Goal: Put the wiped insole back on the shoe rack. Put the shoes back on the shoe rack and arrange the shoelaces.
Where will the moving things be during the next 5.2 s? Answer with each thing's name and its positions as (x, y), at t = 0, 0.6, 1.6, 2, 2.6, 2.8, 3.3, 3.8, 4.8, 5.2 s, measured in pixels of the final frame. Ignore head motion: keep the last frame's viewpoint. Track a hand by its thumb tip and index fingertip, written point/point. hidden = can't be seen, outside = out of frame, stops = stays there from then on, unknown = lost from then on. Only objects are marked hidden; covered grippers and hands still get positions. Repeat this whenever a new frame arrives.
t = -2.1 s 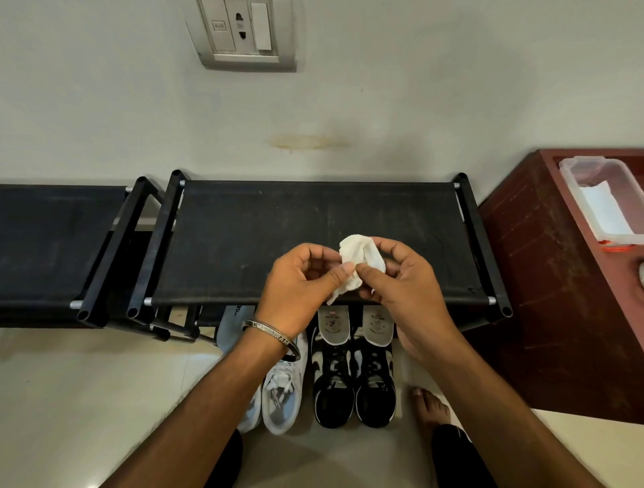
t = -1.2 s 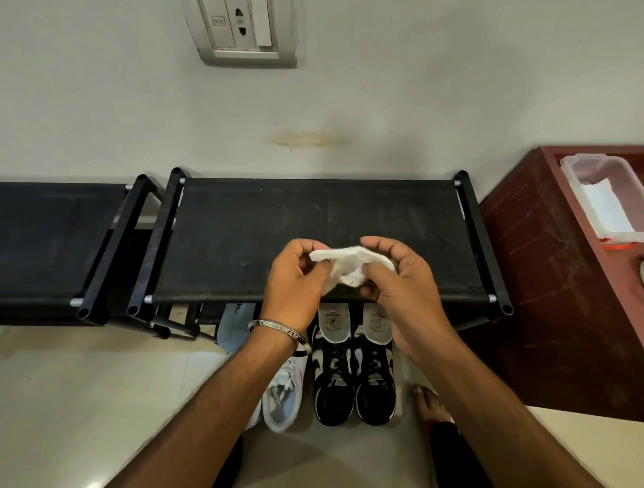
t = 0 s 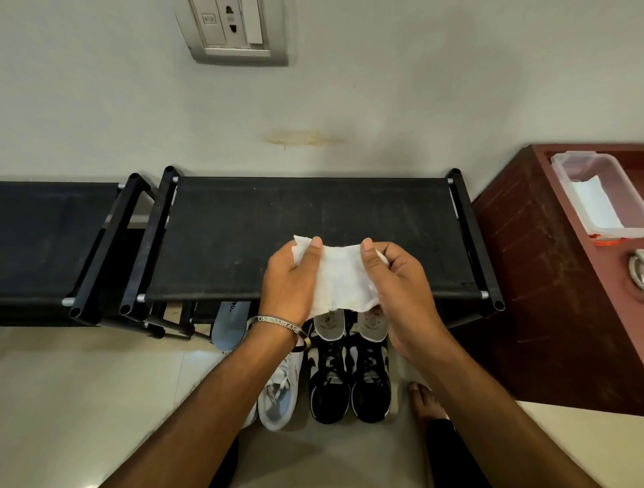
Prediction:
white wipe: (340, 276) (353, 268) (522, 212) (597, 189) (609, 193) (603, 196) (593, 204) (599, 204) (605, 204) (605, 204)
left hand: (317, 236)/(322, 260) (321, 256)/(314, 250) (487, 188)/(505, 180) (563, 159)/(583, 158) (589, 161)/(602, 165) (596, 164)/(603, 168) (586, 180)/(592, 177) (582, 202)/(591, 172) (515, 221)/(511, 196) (330, 297)/(328, 266)
right hand: (365, 242)/(353, 258) (386, 256)/(397, 244) (565, 247)/(561, 221) (641, 237)/(635, 203) (633, 240)/(630, 207) (627, 239)/(615, 220) (608, 243)/(604, 227) (606, 249)/(597, 228) (585, 269)/(581, 222) (415, 336)/(412, 273)

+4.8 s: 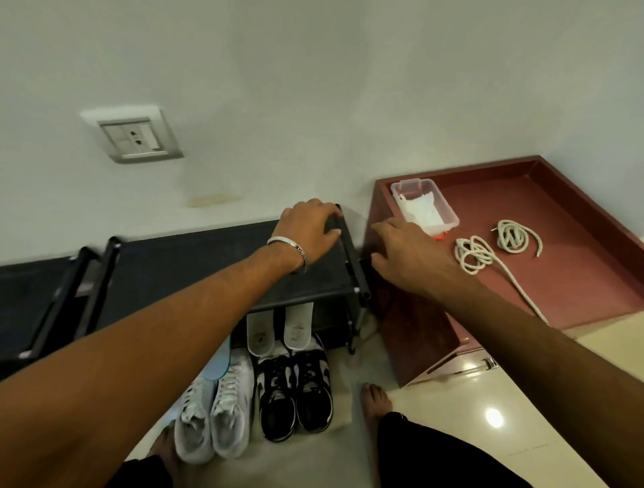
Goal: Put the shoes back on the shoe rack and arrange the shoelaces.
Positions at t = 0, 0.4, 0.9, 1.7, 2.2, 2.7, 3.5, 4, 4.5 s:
white sneaker: (195, 418) (195, 418) (195, 418) (194, 412) (198, 411) (190, 424) (168, 478) (140, 481) (102, 435)
left hand: (334, 231)/(334, 217) (211, 299)/(210, 280) (122, 407)/(121, 397) (171, 423)/(168, 417) (176, 409)/(171, 417) (166, 426)/(164, 427) outside outside (38, 465)/(15, 479)
right hand: (370, 253)/(370, 225) (262, 312)/(263, 274) (168, 411)/(170, 383) (196, 418)/(200, 403) (200, 407)/(203, 396) (187, 421)/(194, 407) outside/(170, 461) outside/(141, 456) (83, 442)/(100, 410)

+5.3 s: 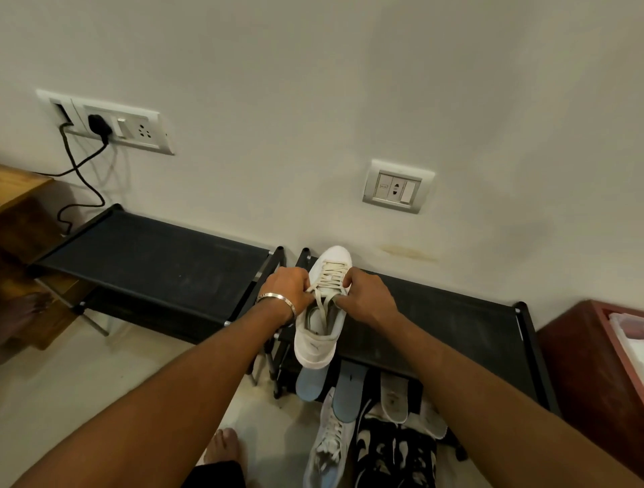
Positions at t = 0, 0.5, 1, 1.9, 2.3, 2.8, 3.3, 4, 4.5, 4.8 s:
left hand: (313, 294)/(307, 293) (315, 284)/(308, 279) (309, 252)/(313, 258) (335, 272)/(331, 270) (320, 292)/(319, 280) (248, 188)/(259, 183) (320, 298)/(318, 269) (317, 290)/(315, 270) (318, 274)/(321, 264) (326, 272)/(322, 265)
right hand: (335, 297)/(344, 285) (334, 285)/(340, 272) (346, 262)/(342, 259) (345, 295)/(351, 293) (344, 287)/(350, 291) (377, 274)/(372, 282) (329, 294)/(331, 277) (331, 283)/(329, 280) (341, 284)/(341, 279) (343, 277)/(343, 276)

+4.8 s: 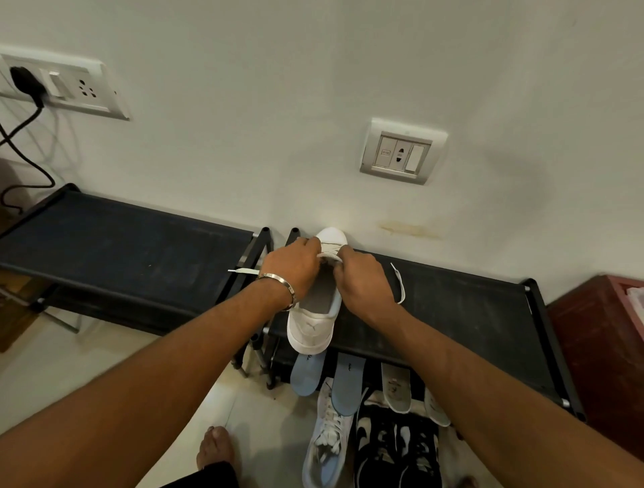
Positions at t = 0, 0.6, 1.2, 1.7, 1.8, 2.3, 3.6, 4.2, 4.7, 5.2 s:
left hand: (320, 256)/(315, 248) (323, 258)/(315, 254) (291, 248)/(286, 255) (314, 253)/(312, 263) (319, 249)/(318, 255) (328, 193)/(330, 198) (325, 182)/(332, 183) (326, 199)/(337, 191) (331, 205)/(340, 196) (327, 208)/(336, 199)
right hand: (340, 261)/(340, 260) (332, 263)/(336, 259) (356, 265)/(357, 270) (344, 257)/(341, 267) (339, 249)/(339, 254) (331, 199)/(332, 214) (352, 166)/(324, 169) (321, 237)/(328, 225) (327, 221)/(326, 216) (315, 230)/(312, 236)

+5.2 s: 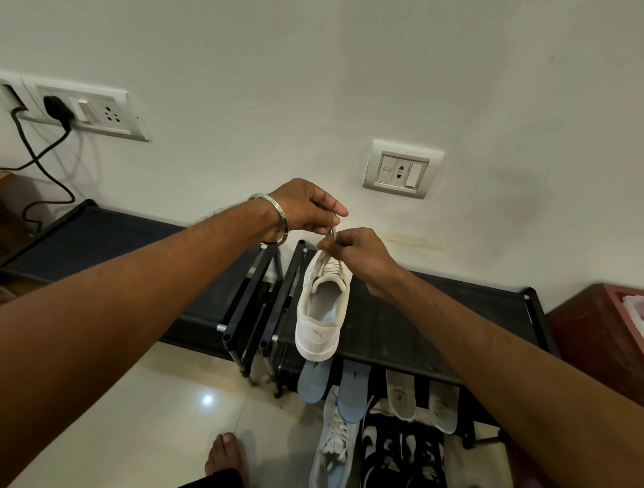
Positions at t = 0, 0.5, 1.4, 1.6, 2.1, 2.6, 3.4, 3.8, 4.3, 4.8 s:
left hand: (333, 222)/(342, 214) (316, 262)/(319, 254) (316, 309)/(316, 321) (317, 321)/(308, 327) (312, 315)/(321, 313) (335, 346)/(317, 298) (324, 343)/(309, 297) (305, 384)/(296, 379) (320, 445)/(316, 434) (321, 462)/(315, 453)
right hand: (322, 243)/(319, 248) (323, 279)/(324, 283) (327, 315)/(327, 303) (331, 320)/(328, 313) (335, 309)/(317, 299) (324, 320)/(329, 297) (319, 321)/(325, 296) (355, 372)/(354, 380) (361, 461)/(359, 466) (349, 464)/(352, 463)

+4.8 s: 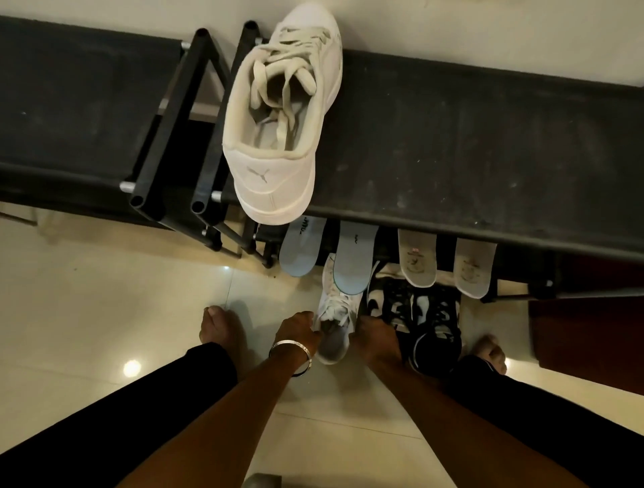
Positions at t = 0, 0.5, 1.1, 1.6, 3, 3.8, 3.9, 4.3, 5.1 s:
white sneaker: (337, 314) (338, 314) (336, 360) (330, 444) (449, 171) (399, 108) (399, 109) (398, 116) (416, 100)
left hand: (319, 330)/(313, 320) (322, 316)/(313, 320) (305, 371)/(300, 369) (294, 424)/(280, 416) (366, 160)/(349, 187) (347, 98)/(333, 108) (346, 99)/(333, 104) (346, 81)/(342, 82) outside
right hand: (351, 329)/(355, 327) (349, 317)/(357, 320) (337, 373)/(360, 370) (346, 454)/(362, 452) (467, 150)/(484, 165) (417, 96)/(436, 108) (415, 95)/(435, 110) (416, 97)/(434, 93) outside

